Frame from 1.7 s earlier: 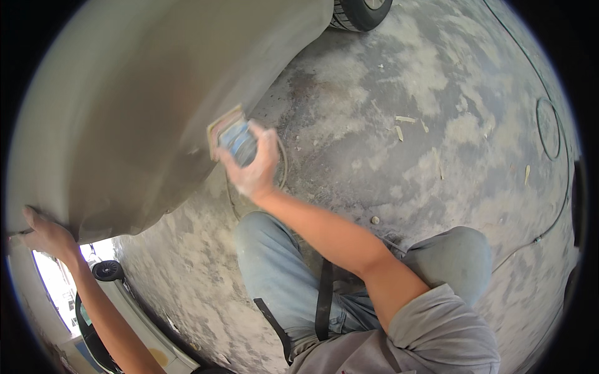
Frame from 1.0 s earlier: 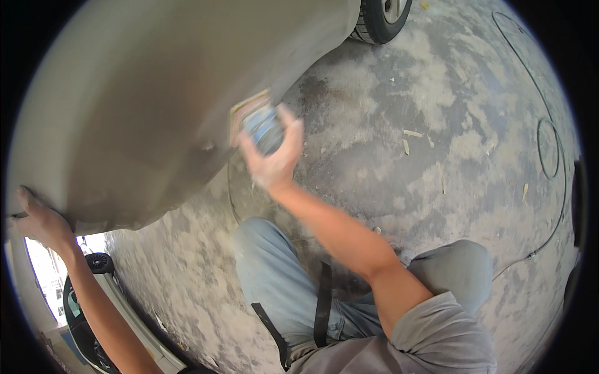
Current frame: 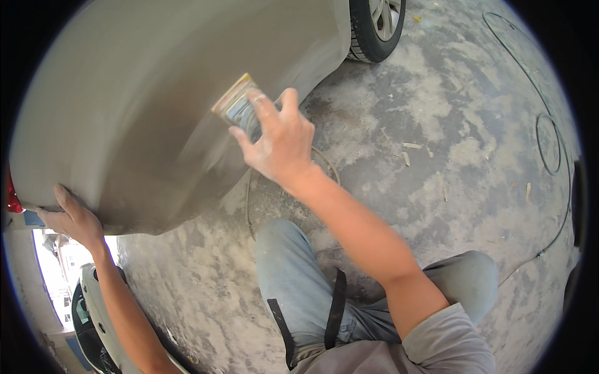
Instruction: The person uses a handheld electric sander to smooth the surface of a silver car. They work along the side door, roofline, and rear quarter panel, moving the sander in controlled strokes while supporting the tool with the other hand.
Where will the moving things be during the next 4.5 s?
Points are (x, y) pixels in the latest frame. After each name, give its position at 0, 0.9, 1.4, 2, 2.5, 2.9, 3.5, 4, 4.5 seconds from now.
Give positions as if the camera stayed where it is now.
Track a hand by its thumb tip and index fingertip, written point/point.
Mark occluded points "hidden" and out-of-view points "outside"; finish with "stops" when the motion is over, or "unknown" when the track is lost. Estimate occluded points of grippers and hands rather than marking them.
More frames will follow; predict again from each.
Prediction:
blue handheld sander with rectangular pad: (241, 108) (331, 37) outside (249, 10) (138, 177) (184, 87) outside (186, 122) (244, 73)
left hand: (59, 185)/(39, 202) (54, 192)/(38, 205) (61, 198)/(41, 215) (65, 186)/(39, 205) (70, 186)/(41, 208) (70, 189)/(42, 207) (66, 194)/(42, 212) (71, 187)/(41, 206) (67, 194)/(42, 211)
right hand: (239, 135)/(250, 98) (317, 45)/(345, 29) outside (236, 30)/outside (155, 200)/(119, 172) (189, 113)/(187, 66) (311, 5)/outside (196, 150)/(195, 105) (239, 104)/(256, 60)

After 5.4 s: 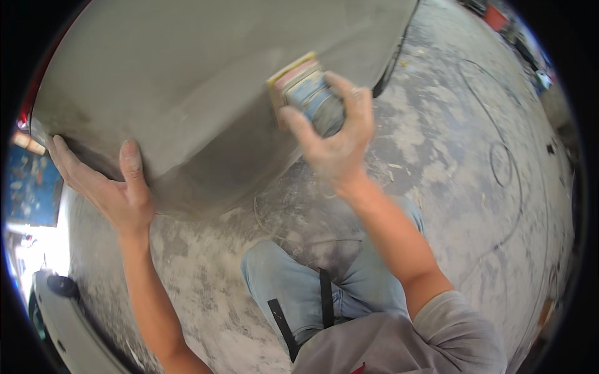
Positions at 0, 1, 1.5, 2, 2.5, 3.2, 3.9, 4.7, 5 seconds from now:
blue handheld sander with rectangular pad: (307, 95) (252, 122) (328, 87) (313, 118) (240, 182) (262, 177) (282, 144) (269, 170) (221, 209)
left hand: (127, 138)/(58, 137) (67, 133)/(63, 124) (58, 146)/(66, 132) (56, 139)/(70, 126) (71, 126)/(76, 118) (66, 127)/(71, 114) (58, 129)/(76, 107) (61, 125)/(77, 110) (63, 123)/(77, 109)
right hand: (288, 113)/(326, 76) (235, 139)/(280, 104) (302, 96)/(345, 80) (291, 124)/(332, 108) (221, 185)/(265, 170) (232, 181)/(279, 172) (264, 149)/(311, 134) (245, 177)/(289, 164) (207, 221)/(233, 208)

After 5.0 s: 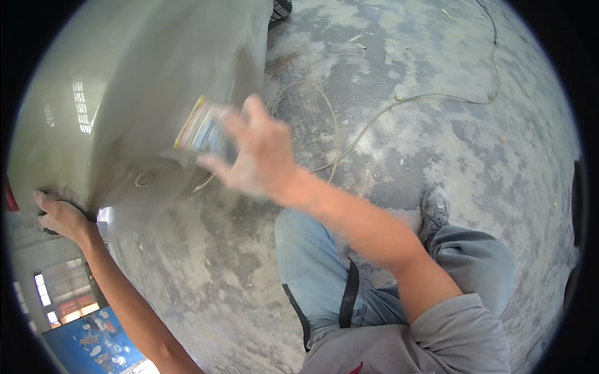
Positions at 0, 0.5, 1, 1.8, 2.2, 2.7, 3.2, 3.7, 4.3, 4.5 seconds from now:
blue handheld sander with rectangular pad: (208, 131) (233, 85) (257, 35) (223, 167) (240, 123) (264, 58) (252, 148) (258, 92) (259, 125) (263, 89)
left hand: (39, 192)/(51, 185) (36, 200)/(46, 187) (34, 207)/(42, 188) (39, 190)/(52, 183) (42, 193)/(53, 184) (34, 204)/(37, 191) (35, 205)/(34, 195) (36, 195)/(35, 192) (33, 161)/(27, 175) (36, 154)/(27, 179)
right hand: (208, 161)/(216, 117) (225, 105)/(245, 69) (247, 27)/(267, 25) (209, 182)/(235, 144) (224, 134)/(256, 105) (257, 49)/(273, 49) (238, 154)/(260, 130) (251, 87)/(273, 82) (264, 110)/(269, 123) (269, 72)/(274, 89)

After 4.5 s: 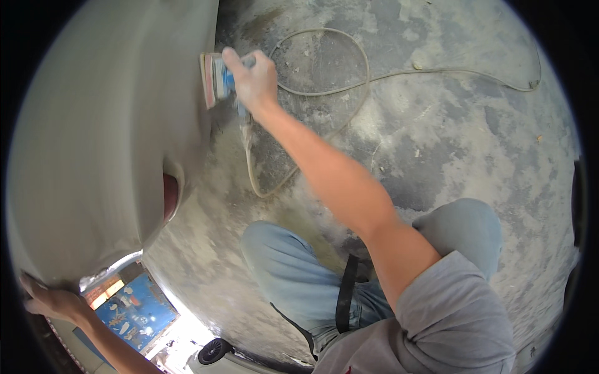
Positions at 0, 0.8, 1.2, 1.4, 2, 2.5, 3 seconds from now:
blue handheld sander with rectangular pad: (223, 78) (215, 172) (211, 45) (201, 90) (165, 64) (142, 172) (160, 246)
right hand: (224, 55)/(240, 72) (210, 160)/(228, 158) (200, 22)/(235, 30) (193, 87)/(224, 77) (146, 71)/(189, 34) (122, 190)/(149, 133) (150, 250)/(168, 239)

